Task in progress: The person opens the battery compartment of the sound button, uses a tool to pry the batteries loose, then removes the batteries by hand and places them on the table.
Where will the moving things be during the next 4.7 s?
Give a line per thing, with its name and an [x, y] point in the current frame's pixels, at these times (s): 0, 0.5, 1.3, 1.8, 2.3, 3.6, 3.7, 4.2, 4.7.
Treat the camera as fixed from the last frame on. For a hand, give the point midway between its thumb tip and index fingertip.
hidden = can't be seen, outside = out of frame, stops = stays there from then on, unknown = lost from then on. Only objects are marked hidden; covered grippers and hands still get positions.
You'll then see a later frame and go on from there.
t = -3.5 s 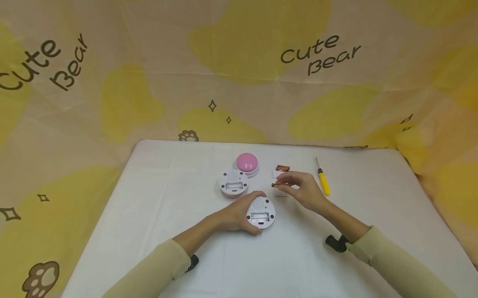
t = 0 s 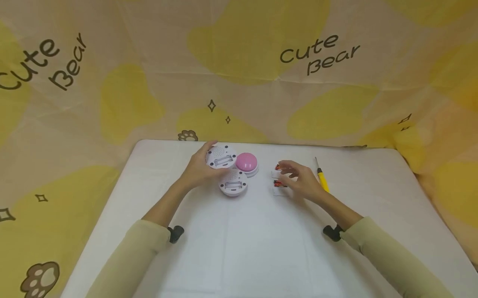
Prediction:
round white sound button: [221, 158] [213, 157] [211, 161] stops
pink and white sound button: [247, 164] [247, 164] [247, 164] [247, 164] [247, 164] [249, 163] [249, 163] [251, 156] [260, 160]
left hand: [221, 155] [211, 155] [208, 158] [210, 159] [224, 152] [246, 158] [246, 157] [248, 150] [253, 154]
right hand: [276, 171] [274, 168] [273, 168] [275, 168] [273, 166] [264, 167] [265, 167] [270, 164] [274, 164]

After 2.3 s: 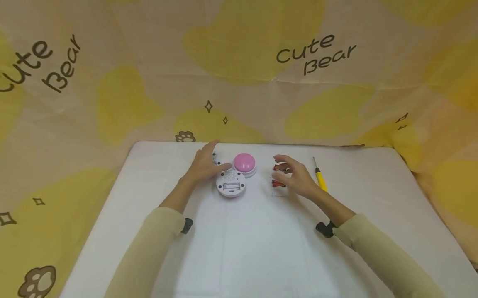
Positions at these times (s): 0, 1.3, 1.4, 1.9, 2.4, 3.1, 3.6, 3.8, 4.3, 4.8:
pink and white sound button: [244, 165] [246, 164] [245, 164] [247, 157] [256, 162] [259, 178] [255, 188] [254, 193] [258, 209] [260, 219]
white battery cover: hidden hidden hidden hidden hidden hidden [261, 180] [258, 184] [258, 200] [259, 209]
left hand: [221, 153] [244, 158] [244, 158] [246, 151] [251, 155] [251, 170] [251, 184] [255, 191] [258, 209] [259, 219]
right hand: [270, 167] [262, 168] [263, 168] [268, 164] [272, 164] [264, 175] [262, 184] [261, 188] [262, 202] [258, 213]

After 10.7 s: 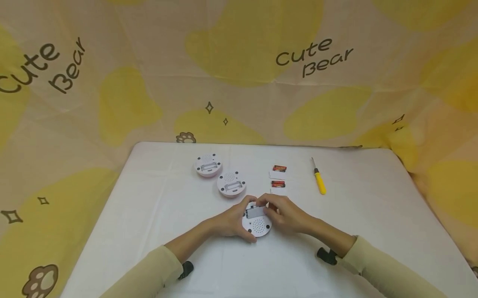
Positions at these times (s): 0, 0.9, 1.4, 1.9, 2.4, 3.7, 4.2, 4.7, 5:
white battery cover: [255, 212] [277, 200] [279, 205] [281, 207] stops
right hand: [257, 210] [279, 199] [281, 204] [279, 209] [278, 208] [311, 179] [312, 179] [314, 178] [312, 174]

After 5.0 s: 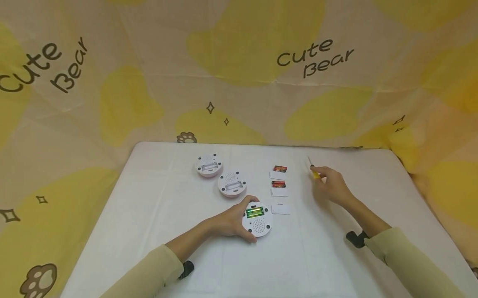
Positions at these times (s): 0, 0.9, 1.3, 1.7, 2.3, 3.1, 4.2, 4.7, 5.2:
yellow-handled screwdriver: [316, 175] [303, 175] [297, 180] [293, 189] [290, 200] stops
right hand: [313, 175] [298, 173] [289, 180] [287, 189] [284, 201] [278, 207] stops

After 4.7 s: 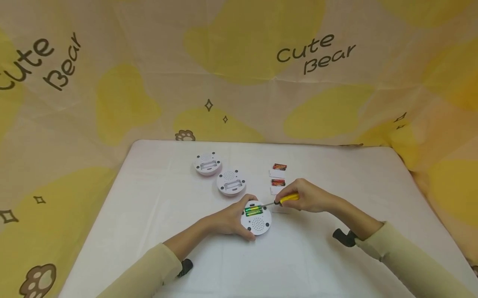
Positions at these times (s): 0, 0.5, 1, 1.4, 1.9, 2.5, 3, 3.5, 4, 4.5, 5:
yellow-handled screwdriver: [286, 199] [287, 199] [289, 200] [289, 199] [289, 199] [290, 198] [290, 198] [294, 196] [295, 197] [295, 197] [291, 208]
right hand: [276, 205] [277, 204] [279, 206] [280, 206] [280, 206] [280, 205] [280, 205] [284, 203] [286, 203] [285, 204] [282, 215]

